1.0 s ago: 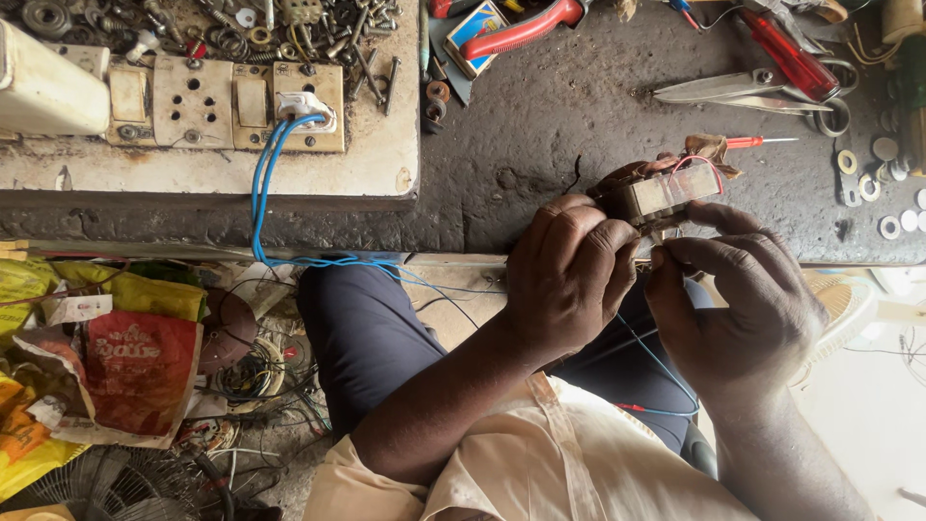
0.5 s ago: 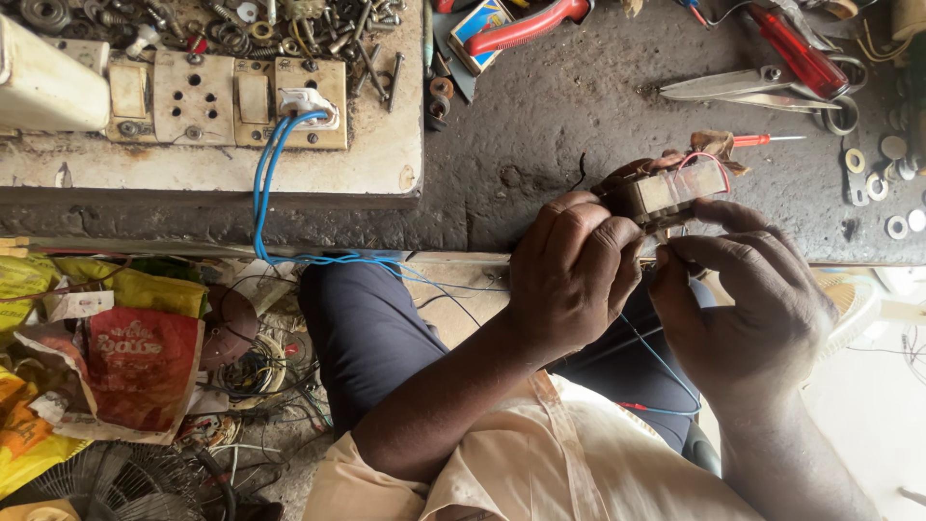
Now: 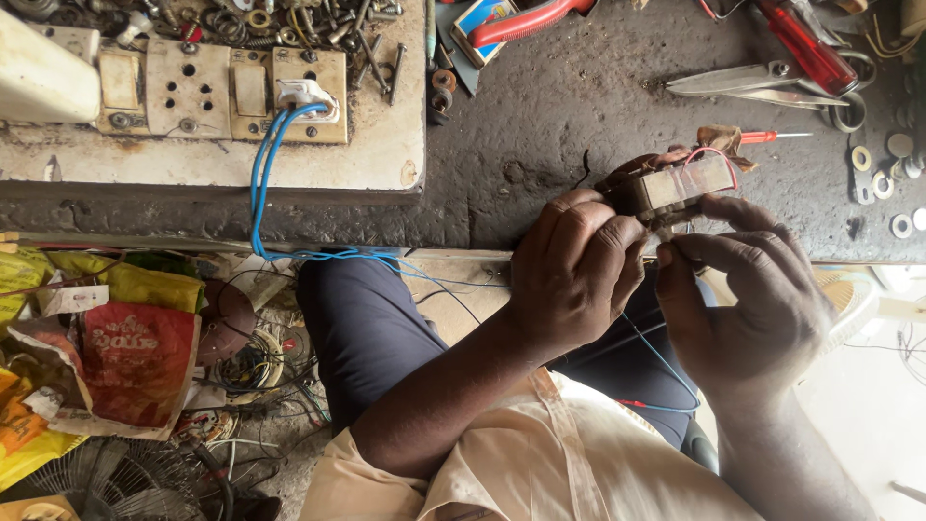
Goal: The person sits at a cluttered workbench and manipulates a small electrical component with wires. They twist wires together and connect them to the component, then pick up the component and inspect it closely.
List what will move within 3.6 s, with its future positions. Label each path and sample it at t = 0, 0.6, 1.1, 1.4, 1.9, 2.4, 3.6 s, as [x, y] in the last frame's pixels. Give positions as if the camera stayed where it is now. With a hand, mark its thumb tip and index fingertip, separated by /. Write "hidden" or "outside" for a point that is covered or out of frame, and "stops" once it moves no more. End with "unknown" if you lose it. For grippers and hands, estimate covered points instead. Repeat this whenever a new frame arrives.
blue test lead wires: [347, 256] [350, 256] [372, 255] [395, 258] [418, 266] [417, 268] [343, 265]
left hand: [645, 241]/[636, 220] [645, 239]/[635, 224] [664, 244]/[644, 220] [657, 223]/[644, 210] [643, 214]/[637, 201] [634, 218]/[627, 203] [644, 212]/[630, 199]
right hand: [674, 242]/[683, 243] [698, 245]/[717, 244] [717, 263]/[733, 263] [720, 276]/[738, 278] [692, 292]/[715, 291] [695, 276]/[725, 273] [664, 231]/[673, 230]

